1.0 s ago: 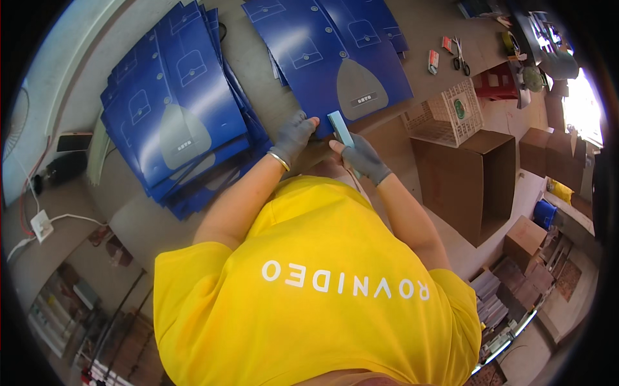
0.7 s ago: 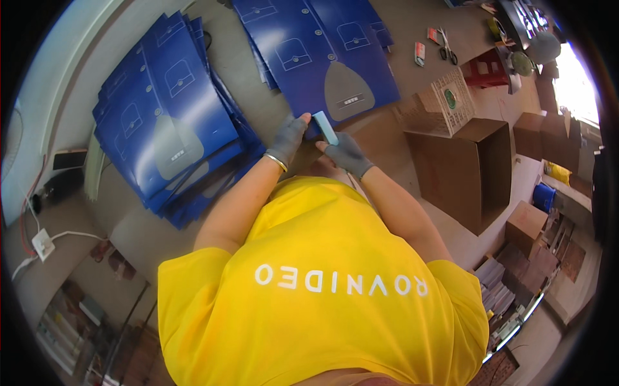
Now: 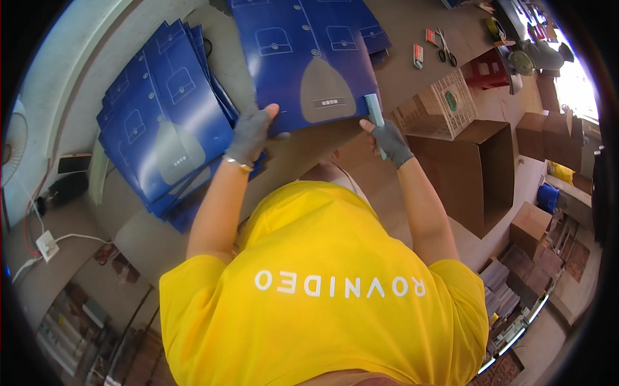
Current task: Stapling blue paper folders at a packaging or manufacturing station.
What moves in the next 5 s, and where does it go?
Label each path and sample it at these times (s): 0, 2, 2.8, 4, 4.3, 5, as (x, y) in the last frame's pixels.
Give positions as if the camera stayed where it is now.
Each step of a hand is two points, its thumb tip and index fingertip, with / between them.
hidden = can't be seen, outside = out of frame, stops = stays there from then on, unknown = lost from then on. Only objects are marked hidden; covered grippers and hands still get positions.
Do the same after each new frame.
light blue stapler: (375, 118) (370, 111) (360, 147) (341, 140) (349, 132) (365, 122)
blue jacket-print paper folder: (308, 46) (151, 119) stops
blue jacket-print paper folder: hidden (313, 48) (304, 41) (325, 60) (321, 54) (278, 47)
left hand: (277, 104)/(276, 89) (283, 102)/(290, 100) (309, 89)/(309, 86) (321, 126)/(320, 121) (308, 114)/(311, 108) (243, 112)/(240, 94)
right hand: (362, 122)/(369, 133) (357, 114)/(357, 112) (353, 161)/(350, 156) (332, 154)/(338, 160) (337, 141)/(339, 141) (353, 127)/(357, 133)

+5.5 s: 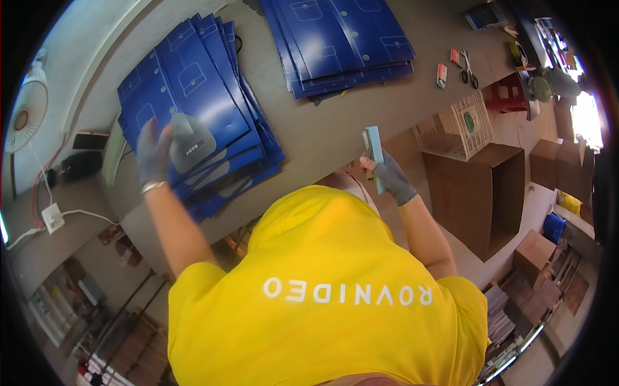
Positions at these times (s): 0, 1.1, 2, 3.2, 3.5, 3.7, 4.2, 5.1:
light blue stapler: (373, 151) (342, 146) (401, 121) (392, 155) (366, 151) (357, 150) (397, 131) (374, 148)
blue jacket-print paper folder: (343, 17) (326, 53) (334, 55) (333, 60) (341, 68) (340, 70) (336, 66) (182, 96)
left hand: (170, 126)/(155, 118) (313, 120)/(320, 126) (304, 113)/(309, 109) (336, 125)/(324, 142) (338, 128)/(341, 135) (336, 129)/(338, 127) (314, 120)/(316, 113) (156, 147)/(137, 137)
right hand: (361, 160)/(361, 157) (332, 159)/(331, 158) (389, 125)/(392, 130) (384, 166)/(384, 157) (360, 166)/(359, 160) (352, 165)/(355, 168) (384, 133)/(386, 134) (363, 156)/(363, 154)

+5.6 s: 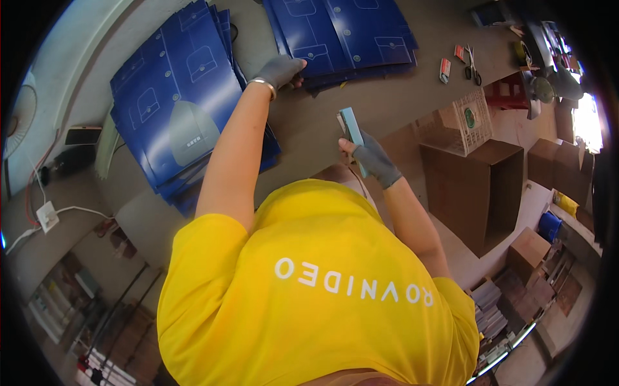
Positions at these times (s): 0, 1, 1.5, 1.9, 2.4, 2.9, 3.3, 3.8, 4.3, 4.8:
light blue stapler: (352, 132) (398, 113) (388, 118) (396, 157) (392, 130) (352, 135) (373, 125) (393, 124) (369, 137) (369, 142)
blue jacket-print paper folder: (339, 17) (334, 45) (337, 38) (338, 43) (356, 45) (353, 53) (353, 50) (343, 44) (166, 84) (160, 90)
blue jacket-print paper folder: hidden hidden hidden hidden hidden hidden hidden hidden (351, 9) (336, 1)
left hand: (306, 65)/(302, 74) (300, 101)/(305, 92) (320, 102)/(324, 100) (284, 45)/(285, 37) (333, 106)/(337, 105) (332, 116)/(336, 109) (321, 104)/(321, 95) (302, 100)/(298, 83) (153, 155)/(143, 150) (313, 51)/(263, 39)
right hand: (342, 141)/(340, 140) (384, 114)/(385, 112) (373, 122)/(375, 133) (383, 173)/(381, 168) (378, 136)/(376, 127) (343, 145)/(345, 149) (359, 129)/(359, 136) (379, 126)/(381, 135) (355, 144)/(351, 146) (357, 149)/(355, 145)

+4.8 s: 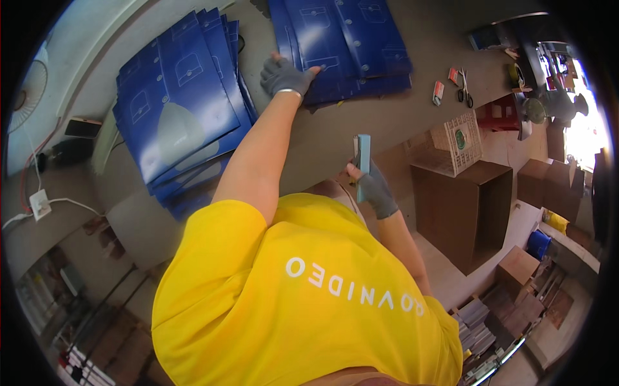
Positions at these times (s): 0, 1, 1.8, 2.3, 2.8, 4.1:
light blue stapler: (363, 159) (337, 145) (395, 133) (373, 175) (381, 154) (374, 147)
blue jacket-print paper folder: (343, 21) (339, 64) (343, 61) (337, 59) (330, 78) (338, 74)
left hand: (316, 69)/(270, 52) (321, 126)/(327, 122) (307, 115)/(310, 109) (302, 97)/(303, 96) (311, 138)/(291, 140) (311, 134)/(310, 121)
right hand: (351, 165)/(349, 161) (328, 160)/(330, 160) (382, 138)/(386, 145) (365, 187)/(363, 183) (369, 155)/(365, 148) (362, 151)/(362, 154)

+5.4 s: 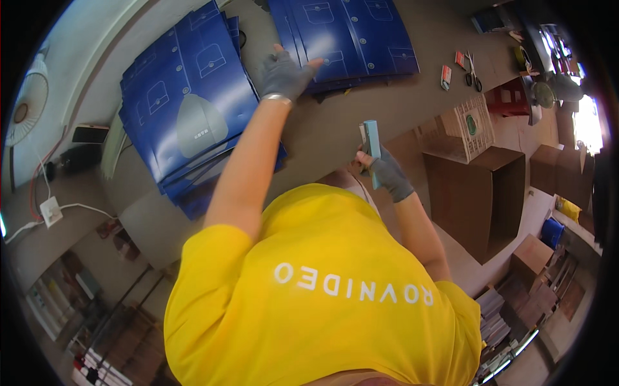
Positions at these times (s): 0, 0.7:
light blue stapler: (371, 145) (351, 150)
blue jacket-print paper folder: (352, 21) (342, 60)
left hand: (314, 68)/(273, 48) (323, 122)/(324, 129)
right hand: (360, 153)/(357, 150) (345, 164)/(341, 160)

